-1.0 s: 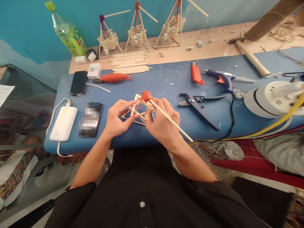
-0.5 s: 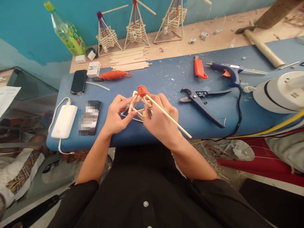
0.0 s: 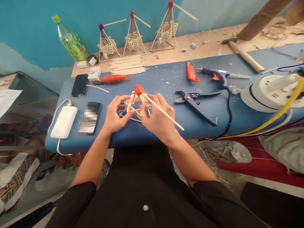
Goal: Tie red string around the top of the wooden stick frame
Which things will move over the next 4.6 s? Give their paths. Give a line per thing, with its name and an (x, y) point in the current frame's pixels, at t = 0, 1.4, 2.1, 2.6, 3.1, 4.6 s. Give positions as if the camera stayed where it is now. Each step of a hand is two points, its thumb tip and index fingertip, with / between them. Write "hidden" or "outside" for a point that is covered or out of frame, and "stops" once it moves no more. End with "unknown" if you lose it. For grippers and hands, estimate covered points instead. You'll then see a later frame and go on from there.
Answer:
left hand: (135, 112)/(132, 98) (130, 113)/(124, 96) (125, 94)/(133, 88) (128, 88)/(137, 80) (135, 88)/(138, 87) (150, 107)/(149, 107)
right hand: (143, 106)/(143, 100) (159, 103)/(157, 103) (147, 94)/(149, 96) (141, 85)/(143, 85) (133, 82)/(130, 84) (148, 107)/(149, 108)

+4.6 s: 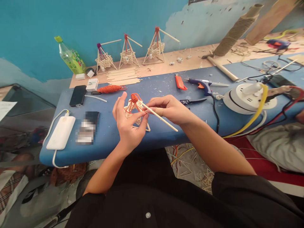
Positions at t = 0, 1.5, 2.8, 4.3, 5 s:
piece of red string: (135, 98) (126, 106) (135, 99) (129, 101) (133, 96)
left hand: (146, 114)/(145, 114) (125, 111)/(128, 115) (153, 116)/(151, 127) (125, 105)/(128, 104) (130, 96)/(136, 92)
right hand: (144, 113)/(146, 114) (121, 106)/(127, 103) (144, 114)/(145, 114) (130, 99)/(134, 103) (140, 105)/(137, 109)

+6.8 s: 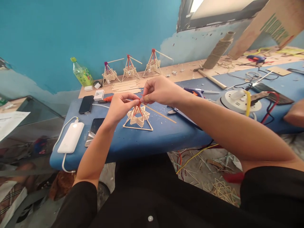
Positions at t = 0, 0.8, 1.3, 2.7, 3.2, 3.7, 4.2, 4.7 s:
left hand: (141, 102)/(139, 101) (142, 102)/(136, 94) (140, 98)/(135, 90) (138, 95)/(133, 94) (136, 97)/(135, 95) (137, 100)/(133, 94) (131, 103)/(134, 97) (132, 103)/(132, 105)
right hand: (140, 102)/(143, 98) (146, 99)/(139, 100) (144, 100)/(138, 101) (143, 98)/(142, 105) (139, 99)/(144, 103) (138, 99)/(143, 102) (141, 97)/(146, 100) (142, 98)/(145, 99)

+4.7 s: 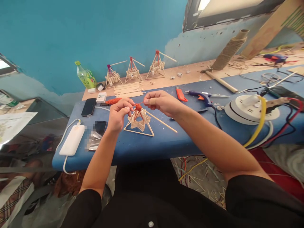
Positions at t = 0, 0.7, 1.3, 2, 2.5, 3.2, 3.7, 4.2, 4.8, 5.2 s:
left hand: (131, 109)/(132, 111) (128, 108)/(125, 113) (121, 114)/(120, 120) (117, 119)/(115, 124) (132, 101)/(134, 102) (135, 96)/(140, 93) (139, 103)/(133, 95) (141, 102)/(131, 94) (136, 105)/(131, 96) (136, 104)/(133, 99)
right hand: (142, 104)/(146, 105) (143, 100)/(147, 101) (142, 102)/(146, 102) (142, 101)/(147, 102) (135, 102)/(139, 100) (137, 104)/(139, 101) (135, 101)/(139, 99) (133, 102)/(139, 101) (136, 105)/(136, 105) (136, 103)/(139, 106)

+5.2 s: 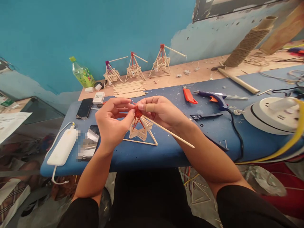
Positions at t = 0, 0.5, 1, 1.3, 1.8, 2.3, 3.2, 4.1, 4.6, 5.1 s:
left hand: (135, 108)/(131, 102) (134, 110)/(133, 102) (136, 111)/(135, 102) (131, 112)/(132, 98) (129, 117)/(133, 107) (133, 116)/(133, 117) (132, 111)/(128, 116) (140, 104)/(126, 91) (146, 107)/(131, 81) (136, 101)/(131, 88)
right hand: (133, 107)/(138, 110) (135, 108)/(137, 110) (134, 110)/(137, 110) (134, 107)/(136, 107) (146, 104)/(148, 104) (143, 101)/(144, 104) (138, 92)/(149, 99) (138, 106)/(142, 104) (132, 105)/(141, 96) (133, 107)/(139, 101)

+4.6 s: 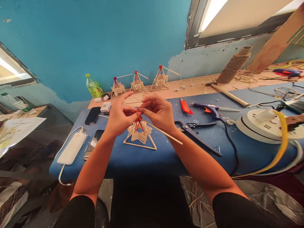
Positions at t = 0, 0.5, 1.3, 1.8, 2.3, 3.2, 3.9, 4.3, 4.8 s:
left hand: (146, 113)/(134, 93) (139, 108)/(134, 99) (138, 109)/(135, 103) (138, 109)/(134, 100) (137, 109)/(134, 104) (136, 112)/(133, 105) (137, 113)/(135, 110) (136, 113)/(132, 110) (134, 121)/(130, 116)
right hand: (135, 110)/(142, 104) (136, 112)/(141, 108) (133, 113)/(139, 109) (137, 112)/(137, 109) (137, 113)/(133, 116) (133, 115)/(138, 115) (134, 116)/(140, 111) (137, 113)/(143, 109) (139, 115)/(143, 111)

